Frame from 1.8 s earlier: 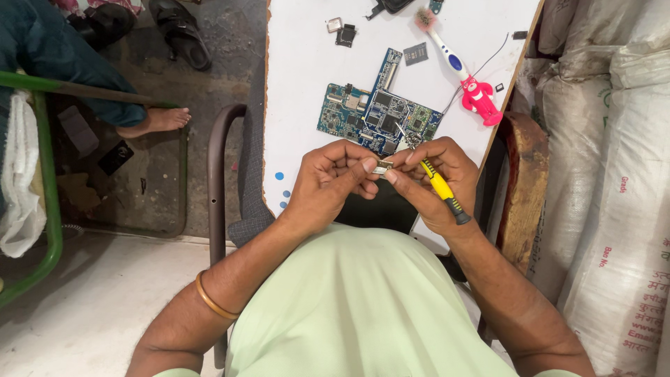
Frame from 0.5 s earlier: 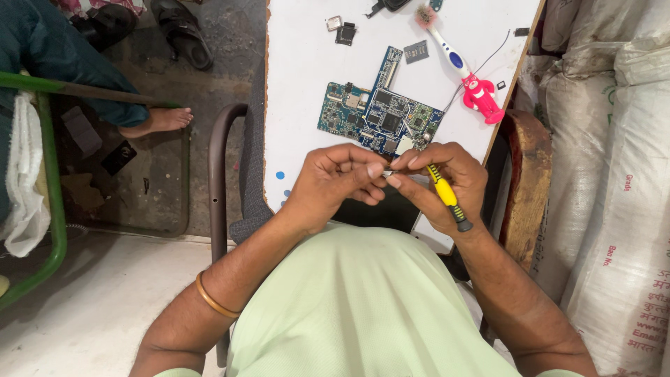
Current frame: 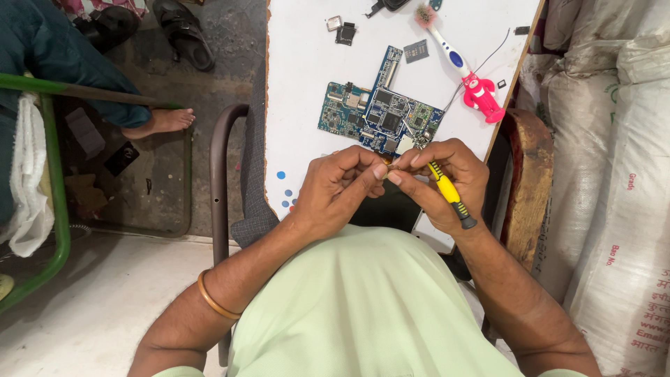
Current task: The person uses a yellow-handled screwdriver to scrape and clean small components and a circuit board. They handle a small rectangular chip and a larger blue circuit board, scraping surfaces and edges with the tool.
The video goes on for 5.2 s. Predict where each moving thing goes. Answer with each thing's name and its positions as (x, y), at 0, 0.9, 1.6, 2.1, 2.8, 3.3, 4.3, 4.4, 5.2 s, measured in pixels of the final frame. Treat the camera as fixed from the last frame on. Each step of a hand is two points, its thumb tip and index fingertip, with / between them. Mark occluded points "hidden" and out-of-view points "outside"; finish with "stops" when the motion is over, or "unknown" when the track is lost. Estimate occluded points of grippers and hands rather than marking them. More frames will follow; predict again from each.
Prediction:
left hand: (380, 169)/(385, 173) (385, 175)/(387, 162) (381, 178)/(388, 164) (380, 180)/(385, 166) (381, 176)/(382, 163) (380, 180)/(380, 156) (374, 170)/(378, 155) (373, 171)/(380, 161) (375, 171)/(380, 155)

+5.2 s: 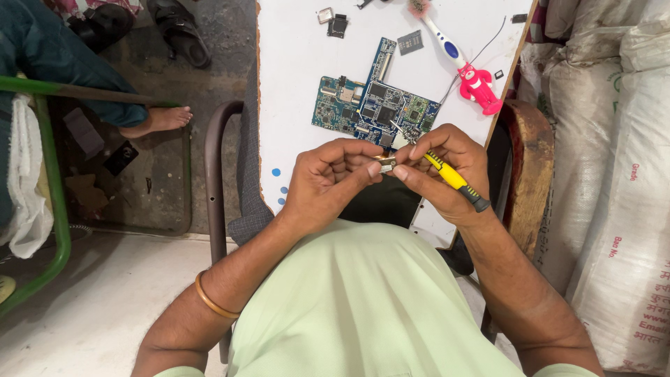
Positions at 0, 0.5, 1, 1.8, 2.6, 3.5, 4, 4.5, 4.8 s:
left hand: (373, 168)/(379, 151) (379, 178)/(386, 161) (381, 182)/(384, 160) (380, 176)/(387, 153) (377, 170)/(388, 147) (371, 167)/(377, 147) (367, 165)/(371, 143) (376, 175)/(380, 161) (371, 172)/(379, 164)

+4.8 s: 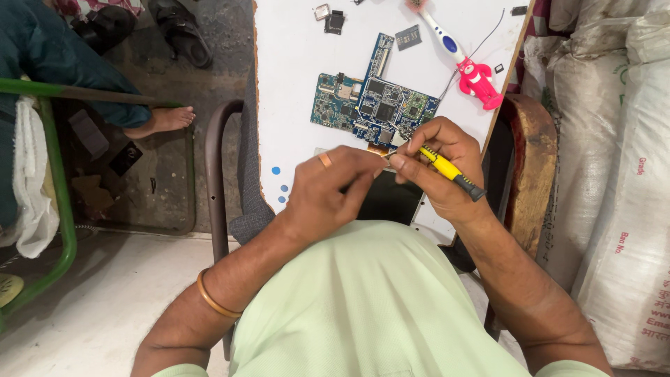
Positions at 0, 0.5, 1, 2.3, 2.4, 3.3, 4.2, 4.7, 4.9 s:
yellow-handled screwdriver: (440, 163) (444, 160) (441, 168) (472, 160) (474, 160) (460, 154) (454, 149) stops
small rectangular metallic chip: (388, 158) (386, 158) (385, 161) (366, 55) stops
blue L-shaped circuit board: (390, 106) (390, 106) (390, 106) (389, 114) (386, 116) (371, 136) (359, 131) (361, 135) (362, 136)
left hand: (370, 170)/(379, 162) (373, 163)/(375, 148) (370, 162)/(378, 150) (393, 93)/(361, 75) (386, 97)/(358, 84) (359, 116)/(339, 93) (330, 96)/(315, 90) (335, 101)/(321, 90) (337, 102)/(323, 92)
right hand: (400, 160)/(414, 149) (405, 157)/(416, 143) (396, 166)/(413, 148) (434, 141)/(455, 132) (435, 138)/(458, 131) (413, 149)/(439, 130) (417, 147)/(412, 126) (412, 156)/(416, 130) (411, 158)/(411, 135)

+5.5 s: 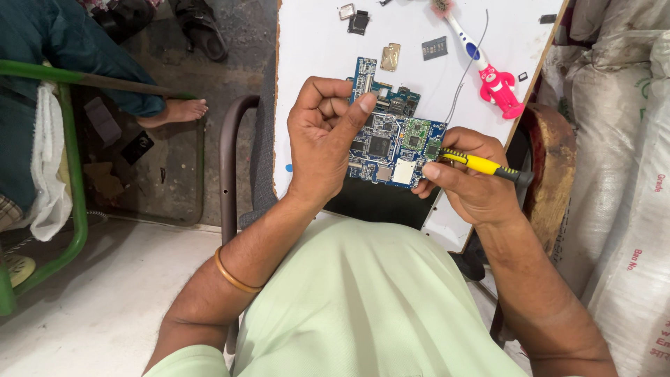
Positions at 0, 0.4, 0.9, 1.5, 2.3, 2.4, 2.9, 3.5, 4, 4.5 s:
yellow-handled screwdriver: (473, 161) (471, 160) (474, 160) (478, 162) (501, 155) (501, 158) (495, 161) (503, 154) stops
blue L-shaped circuit board: (386, 140) (386, 140) (387, 142) (393, 141) (427, 122) (426, 125) (420, 132) (428, 134) stops
left hand: (366, 100)/(354, 93) (369, 101)/(355, 91) (371, 102)/(357, 94) (378, 100)/(367, 92) (373, 154)/(374, 120) (375, 154)/(377, 126) (374, 156)/(371, 141) (378, 152)/(381, 144) (380, 151)/(384, 145) (383, 153)/(387, 145)
right hand: (430, 166)/(427, 152) (423, 164)/(427, 153) (418, 166)/(431, 155) (453, 146)/(428, 154) (474, 129)/(460, 141) (475, 131)/(460, 144) (470, 140)/(453, 151) (480, 130)/(451, 143) (482, 118)/(450, 136) (483, 113)/(445, 133)

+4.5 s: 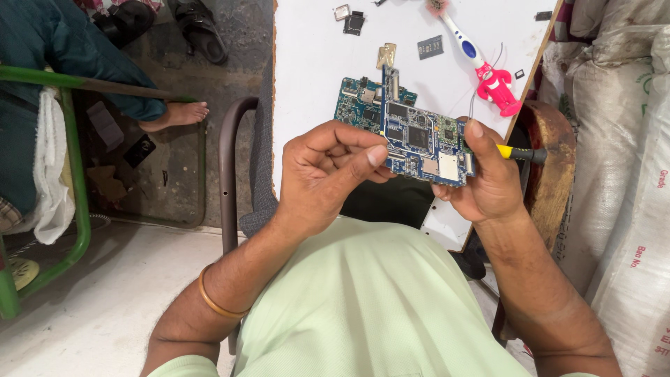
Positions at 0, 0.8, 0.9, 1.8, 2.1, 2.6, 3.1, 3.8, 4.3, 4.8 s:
yellow-handled screwdriver: (494, 150) (497, 170) (495, 172) (467, 185) (468, 180) (471, 174) (474, 167) (500, 158) (499, 154) (487, 158)
blue L-shaped circuit board: (423, 134) (419, 134) (417, 135) (389, 159) (387, 164) (383, 163) (396, 134) (422, 158) (420, 158) (402, 164)
left hand: (375, 153)/(380, 144) (370, 151)/(368, 139) (369, 151)/(367, 139) (376, 133)/(361, 111) (369, 127)/(366, 121) (362, 123)/(354, 126) (355, 124)/(341, 103) (392, 190)/(396, 146) (388, 188)/(392, 140) (391, 166)/(387, 165)
right hand: (476, 110)/(439, 131) (469, 149)/(459, 163) (467, 154)/(459, 164) (427, 166)/(425, 169) (428, 165)/(424, 169) (437, 157)/(422, 167) (425, 170)/(426, 153) (466, 153)/(456, 134) (467, 149)/(459, 129) (451, 152)/(451, 138)

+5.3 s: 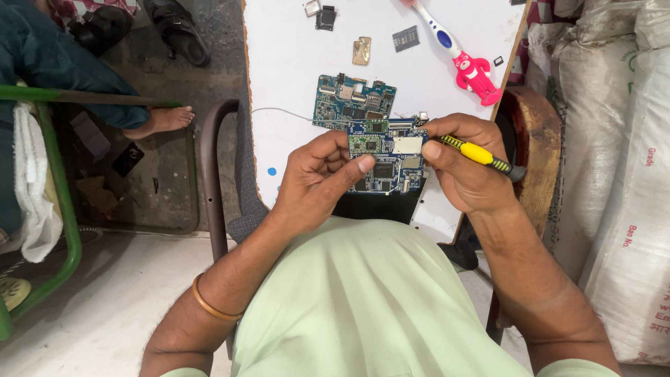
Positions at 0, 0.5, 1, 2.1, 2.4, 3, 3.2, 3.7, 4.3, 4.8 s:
yellow-handled screwdriver: (468, 150) (476, 166) (474, 167) (465, 153) (465, 153) (459, 161) stops
blue L-shaped circuit board: (380, 161) (381, 172) (377, 169) (380, 173) (376, 173) stops
left hand: (367, 163)/(369, 156) (363, 186)/(372, 178) (373, 203)/(374, 198) (362, 171)/(369, 152) (360, 165)/(371, 145) stops
right hand: (431, 146)/(427, 130) (431, 184)/(432, 160) (421, 191)/(429, 156) (433, 155)/(427, 144) (431, 154)/(424, 145) (422, 167)/(415, 163) (424, 168)/(416, 164) (422, 169)/(416, 167) (424, 159)/(415, 155) (424, 159)/(416, 155)

